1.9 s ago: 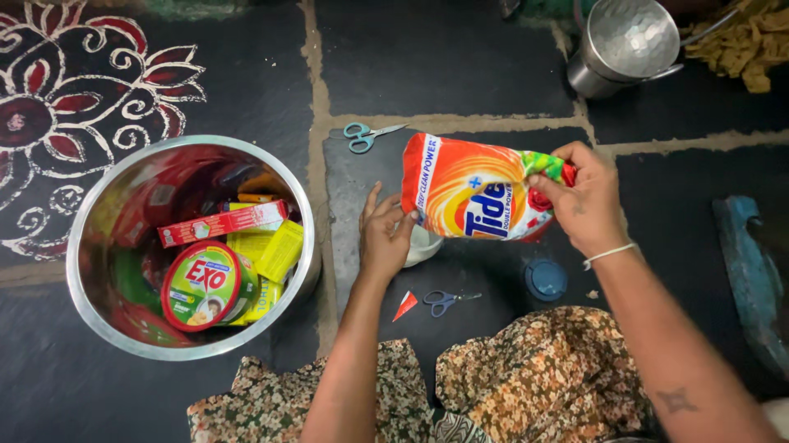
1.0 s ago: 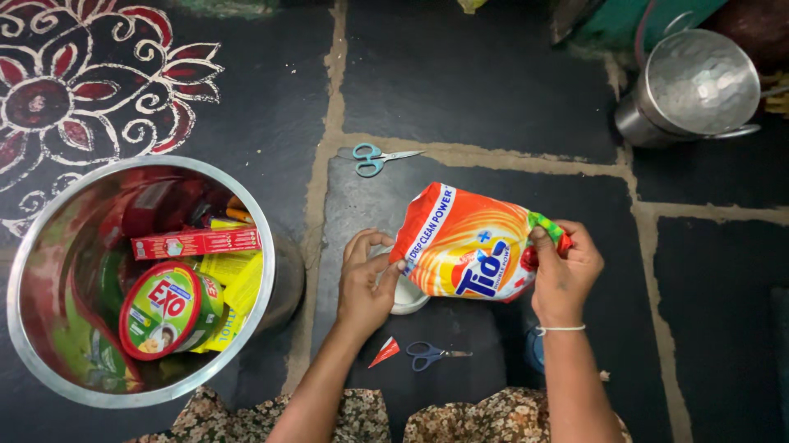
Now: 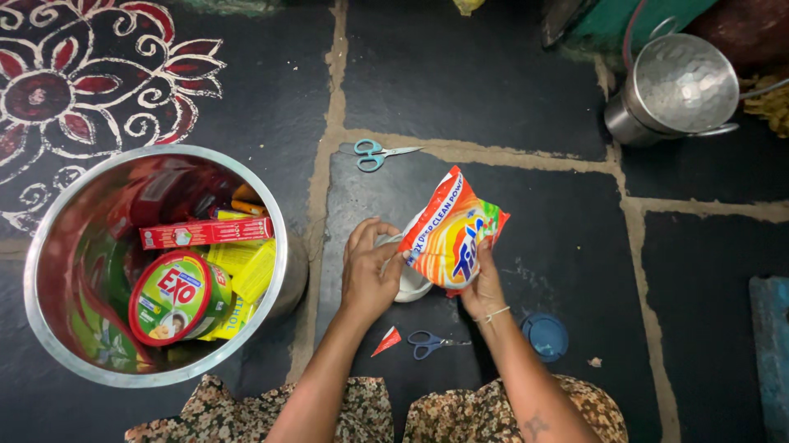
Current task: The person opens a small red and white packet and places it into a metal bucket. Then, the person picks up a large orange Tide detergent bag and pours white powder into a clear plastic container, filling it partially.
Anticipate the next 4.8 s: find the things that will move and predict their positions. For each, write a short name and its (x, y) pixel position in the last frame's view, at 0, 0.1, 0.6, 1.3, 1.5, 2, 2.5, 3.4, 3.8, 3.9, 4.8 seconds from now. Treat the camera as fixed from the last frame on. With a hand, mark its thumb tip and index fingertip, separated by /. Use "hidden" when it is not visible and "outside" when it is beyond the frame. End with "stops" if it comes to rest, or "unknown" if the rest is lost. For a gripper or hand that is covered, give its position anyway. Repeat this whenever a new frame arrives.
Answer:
orange Tide detergent bag: (454, 231) (454, 229) (492, 234) (492, 229) (490, 230) (498, 226) (495, 223) (495, 227) (498, 229) (495, 230) (487, 238)
left hand: (404, 257)/(408, 247) (406, 258)/(408, 249) (413, 270)/(413, 259) (412, 269)/(413, 255) (411, 268)/(409, 260) (415, 265)/(413, 267) (417, 259)/(420, 252) (419, 275)/(416, 257) (417, 267)/(416, 259) (416, 263)/(413, 253) (414, 267)/(415, 248)
right hand: (485, 241)/(466, 230) (491, 232)/(477, 224) (535, 238)/(555, 214) (531, 237)/(548, 214) (528, 238)/(548, 213) (542, 234)/(551, 208) (543, 234)/(548, 209) (542, 238)/(550, 212) (539, 237)/(555, 210) (534, 240)/(557, 215) (523, 250)/(549, 221)

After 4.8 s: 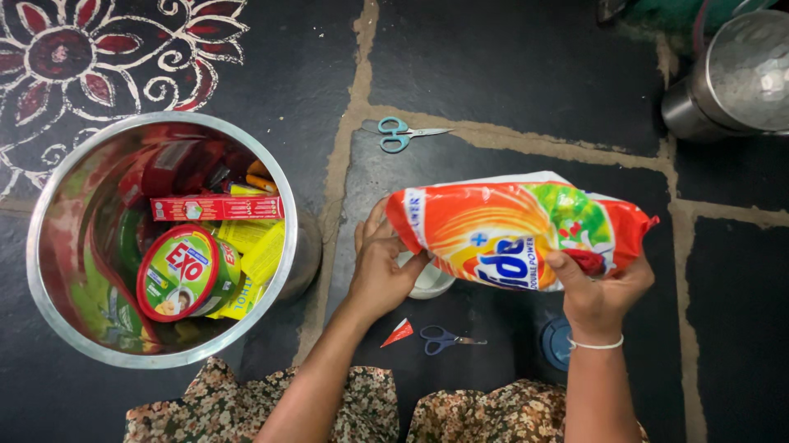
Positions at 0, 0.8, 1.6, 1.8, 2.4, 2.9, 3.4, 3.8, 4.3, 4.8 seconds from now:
orange Tide detergent bag: (512, 235) (516, 226) (521, 233) (520, 235) (521, 235) (516, 232) (520, 228) (516, 212) (508, 209) (530, 227)
right hand: (552, 251)/(583, 221) (556, 237)/(573, 218) (559, 251)/(581, 237) (555, 250)/(580, 233) (558, 250)/(580, 234) (557, 248)/(581, 228) (564, 241)/(584, 219) (562, 216)/(560, 194) (553, 213)/(546, 193) (570, 245)/(591, 225)

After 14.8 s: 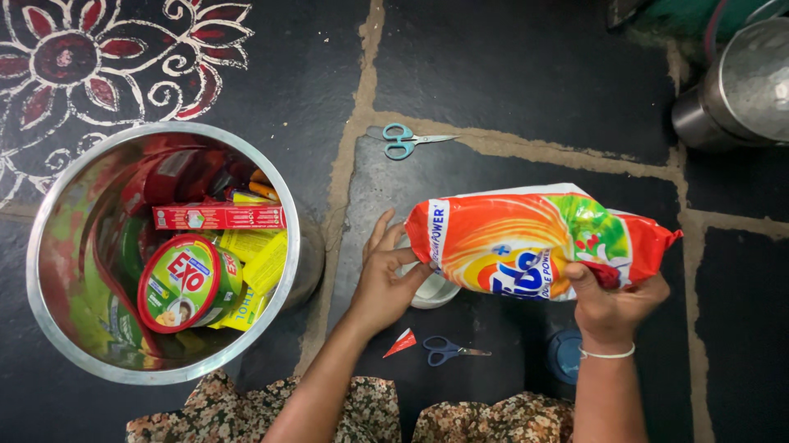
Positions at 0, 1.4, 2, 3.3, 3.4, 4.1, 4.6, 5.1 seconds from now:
orange Tide detergent bag: (533, 242) (541, 245) (538, 241) (539, 243) (538, 241) (535, 240) (528, 239) (515, 258)
clear plastic container: (433, 287) (433, 287) (433, 287) (433, 287) (433, 287) (433, 287) (433, 287) (423, 323)
left hand: (437, 269)/(439, 253) (429, 265)/(424, 263) (434, 269)/(436, 256) (418, 262)/(414, 256) (418, 262)/(414, 254) (421, 268)/(417, 258) (420, 266)/(415, 255) (412, 292)/(407, 285)
right hand: (574, 263)/(596, 240) (581, 263)/(605, 251) (582, 261)/(600, 245) (582, 260)/(599, 246) (581, 260)/(599, 246) (580, 259)/(597, 239) (577, 254)/(596, 231) (565, 264)/(576, 244)

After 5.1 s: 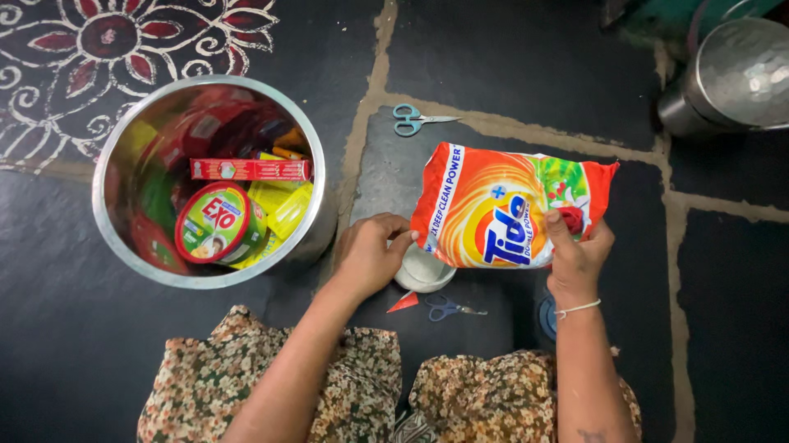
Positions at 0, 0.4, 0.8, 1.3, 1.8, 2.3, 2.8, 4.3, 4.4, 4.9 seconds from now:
orange Tide detergent bag: (508, 208) (508, 212) (507, 212) (509, 212) (523, 198) (526, 198) (524, 196) (533, 198) (530, 201) (532, 207)
clear plastic container: (424, 267) (424, 267) (425, 269) (420, 260) (432, 241) stops
left hand: (416, 236)/(411, 232) (416, 241)/(415, 233) (416, 248)/(411, 241) (408, 289)/(415, 228) (426, 274)/(427, 206) (437, 243)/(436, 209) (432, 218)/(427, 213) (438, 227)/(436, 223) (439, 228)/(437, 225) (436, 230)/(439, 214)
right hand: (551, 213)/(562, 199) (552, 221)/(561, 208) (552, 215)/(558, 203) (552, 216)/(561, 204) (565, 211)/(577, 198) (567, 211)/(578, 201) (566, 210)/(579, 198) (573, 211)/(589, 200) (566, 214)/(582, 205) (568, 223)/(586, 211)

